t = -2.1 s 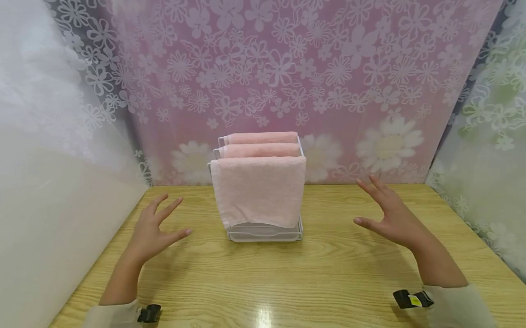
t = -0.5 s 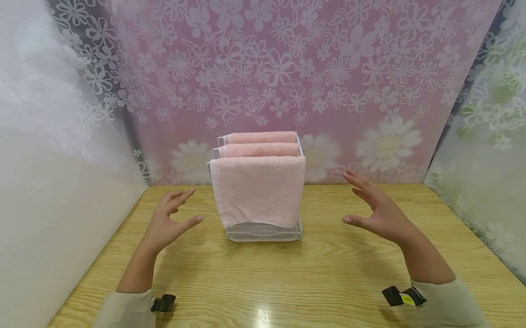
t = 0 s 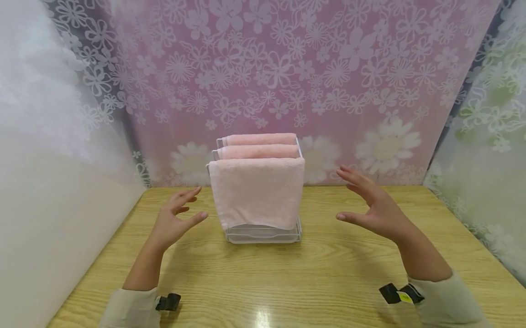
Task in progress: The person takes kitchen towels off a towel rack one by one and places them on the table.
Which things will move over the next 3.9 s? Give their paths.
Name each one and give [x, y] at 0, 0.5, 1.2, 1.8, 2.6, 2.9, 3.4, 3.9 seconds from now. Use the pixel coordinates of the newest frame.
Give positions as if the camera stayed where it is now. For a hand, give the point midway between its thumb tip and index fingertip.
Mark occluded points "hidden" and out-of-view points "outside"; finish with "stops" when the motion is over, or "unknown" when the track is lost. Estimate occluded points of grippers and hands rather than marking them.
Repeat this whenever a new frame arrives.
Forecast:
left hand: [210, 200] [213, 194] [217, 185] [218, 179] [221, 178] [222, 178] [219, 183] [218, 183]
right hand: [343, 194] [336, 192] [320, 191] [305, 178] [282, 155] [275, 158] [265, 162] [261, 166]

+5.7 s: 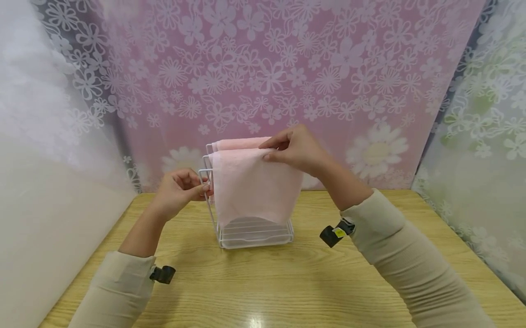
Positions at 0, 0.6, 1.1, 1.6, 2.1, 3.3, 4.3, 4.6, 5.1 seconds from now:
pink kitchen towel: [256, 184] [266, 177] [276, 170] [281, 162] [290, 155] [333, 126] [345, 164] [336, 171] [327, 180]
right hand: [267, 154] [277, 143] [291, 132] [303, 126] [321, 118] [373, 92] [367, 133] [359, 143] [350, 155]

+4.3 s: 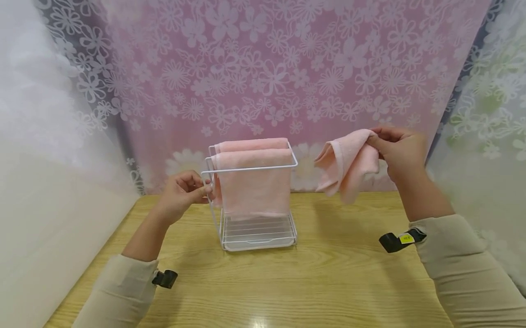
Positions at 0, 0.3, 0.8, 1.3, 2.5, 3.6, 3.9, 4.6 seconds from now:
pink kitchen towel: [348, 164] [340, 171] [330, 180] [317, 188] [319, 201] [330, 210] stops
right hand: [371, 133] [362, 143] [354, 155] [340, 164] [347, 185] [355, 203] [357, 211] [356, 215]

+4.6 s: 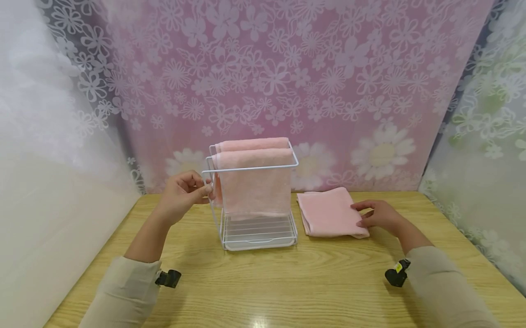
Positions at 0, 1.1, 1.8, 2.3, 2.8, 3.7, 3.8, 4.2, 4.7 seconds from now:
pink kitchen towel: [331, 213] [317, 213] stops
left hand: [215, 189] [214, 189] [216, 189] [216, 190] [216, 182] [217, 175] stops
right hand: [357, 215] [342, 217] [347, 208] [341, 201] [339, 197] [333, 185] [331, 182] [320, 170] [300, 151]

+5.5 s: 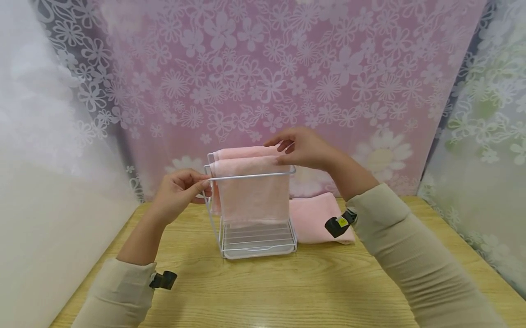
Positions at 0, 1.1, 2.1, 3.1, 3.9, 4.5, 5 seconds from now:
pink kitchen towel: [253, 190] [253, 190] [253, 190] [259, 180] [263, 172] [266, 169] [269, 167]
right hand: [276, 155] [260, 163] [259, 161] [268, 150] [275, 143] [282, 139] [288, 135]

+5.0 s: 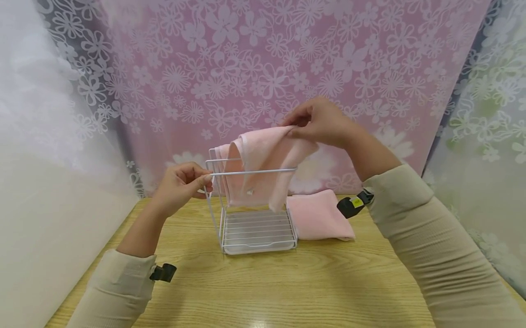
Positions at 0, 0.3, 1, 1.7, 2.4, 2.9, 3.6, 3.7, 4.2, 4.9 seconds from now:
pink kitchen towel: [271, 163] [273, 160] [281, 149] [291, 143] [305, 148] [321, 141] [360, 147] [357, 150] [354, 168] [365, 191]
right hand: [290, 132] [294, 128] [313, 121] [330, 124] [345, 124] [363, 110] [387, 111] [384, 115] [373, 138] [385, 161]

